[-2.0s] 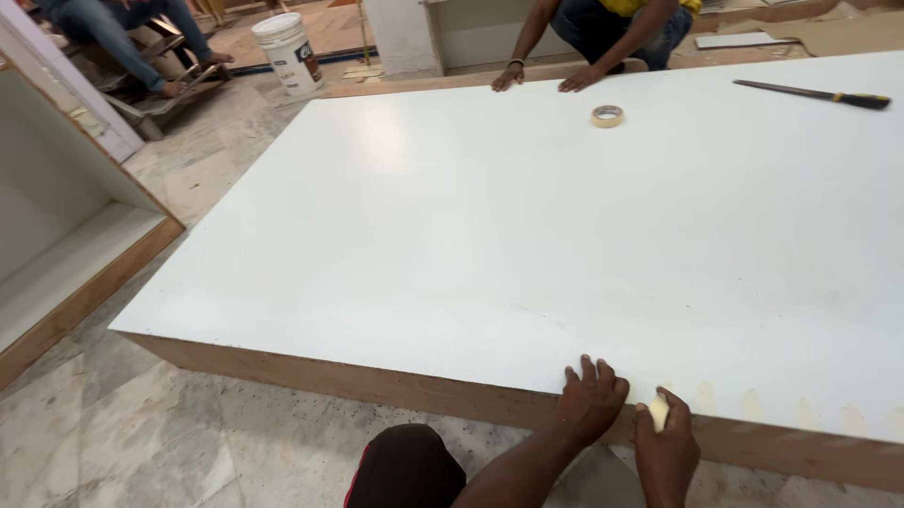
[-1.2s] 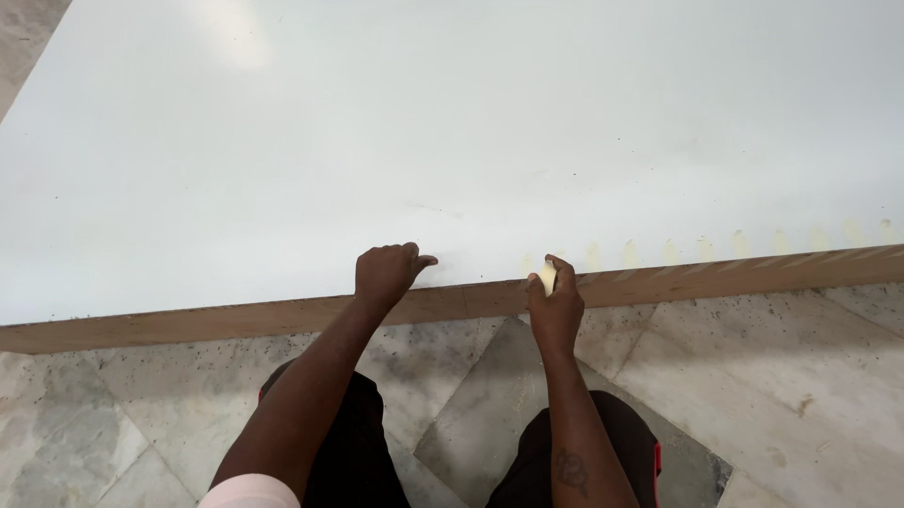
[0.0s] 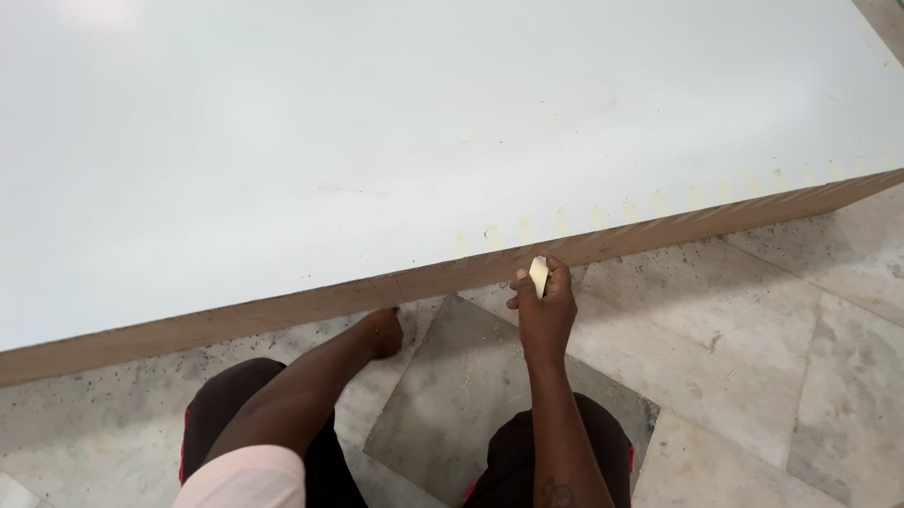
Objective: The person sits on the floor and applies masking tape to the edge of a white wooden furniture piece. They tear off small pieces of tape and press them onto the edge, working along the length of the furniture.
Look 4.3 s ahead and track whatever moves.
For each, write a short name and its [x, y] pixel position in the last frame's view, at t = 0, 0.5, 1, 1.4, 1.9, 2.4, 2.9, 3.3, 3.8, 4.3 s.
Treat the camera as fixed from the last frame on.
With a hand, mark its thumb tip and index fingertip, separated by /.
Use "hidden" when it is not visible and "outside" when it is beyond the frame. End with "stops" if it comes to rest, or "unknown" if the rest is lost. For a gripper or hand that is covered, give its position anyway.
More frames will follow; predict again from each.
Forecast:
roll of masking tape: [538, 277] [521, 276] [492, 272] [528, 279] [485, 290] [484, 301] [464, 316] [470, 306] [465, 313] [461, 317]
left hand: [385, 349]/[381, 342] [442, 322]/[418, 337] [430, 262]/[452, 248] [486, 312]/[500, 286] [460, 279]/[461, 303] [449, 284]/[449, 274] [463, 279]/[457, 283] [467, 250]/[459, 252] [462, 248]/[455, 249] [457, 243]/[450, 218]
right hand: [520, 271]/[536, 255] [506, 268]/[514, 259] [465, 269]/[504, 245] [525, 268]/[539, 263] [504, 273]/[499, 257] [479, 282]/[487, 254] [458, 295]/[484, 263] [466, 282]/[473, 277] [464, 284]/[468, 278] [461, 287]/[459, 286]

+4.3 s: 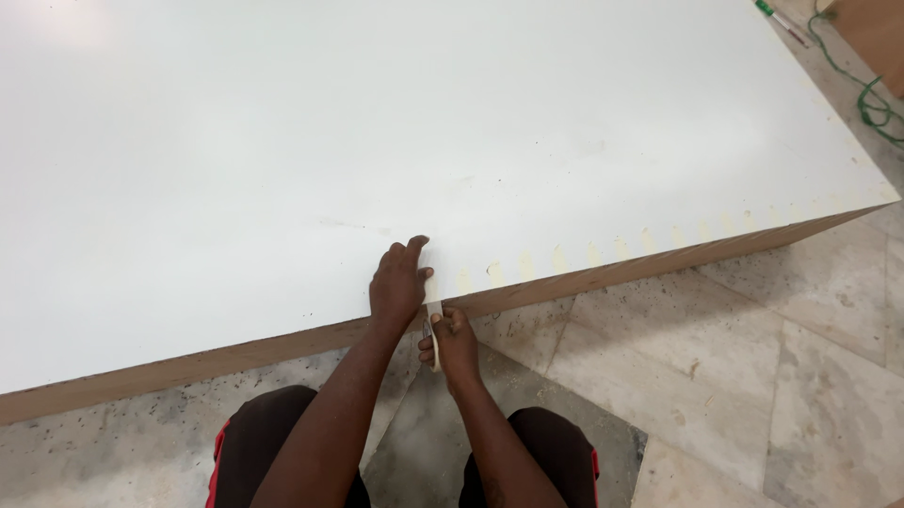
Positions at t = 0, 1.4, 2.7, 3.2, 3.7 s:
roll of masking tape: [434, 344] [430, 362] [411, 363] stops
left hand: [431, 270]/[424, 245] [423, 309]/[429, 270] [407, 293]/[390, 261] [418, 320]/[406, 271] [416, 326]/[412, 274]
right hand: [434, 314]/[432, 313] [433, 334]/[435, 327] [409, 332]/[404, 333] [412, 327]/[411, 330] [414, 331]/[410, 328]

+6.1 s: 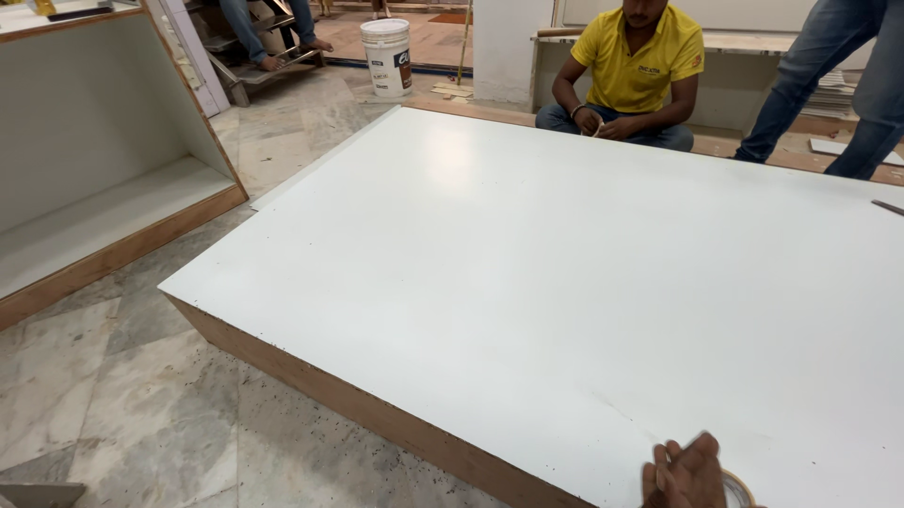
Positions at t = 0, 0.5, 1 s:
left hand: [666, 440]/[683, 409] [690, 432]/[698, 399] outside/[762, 481]

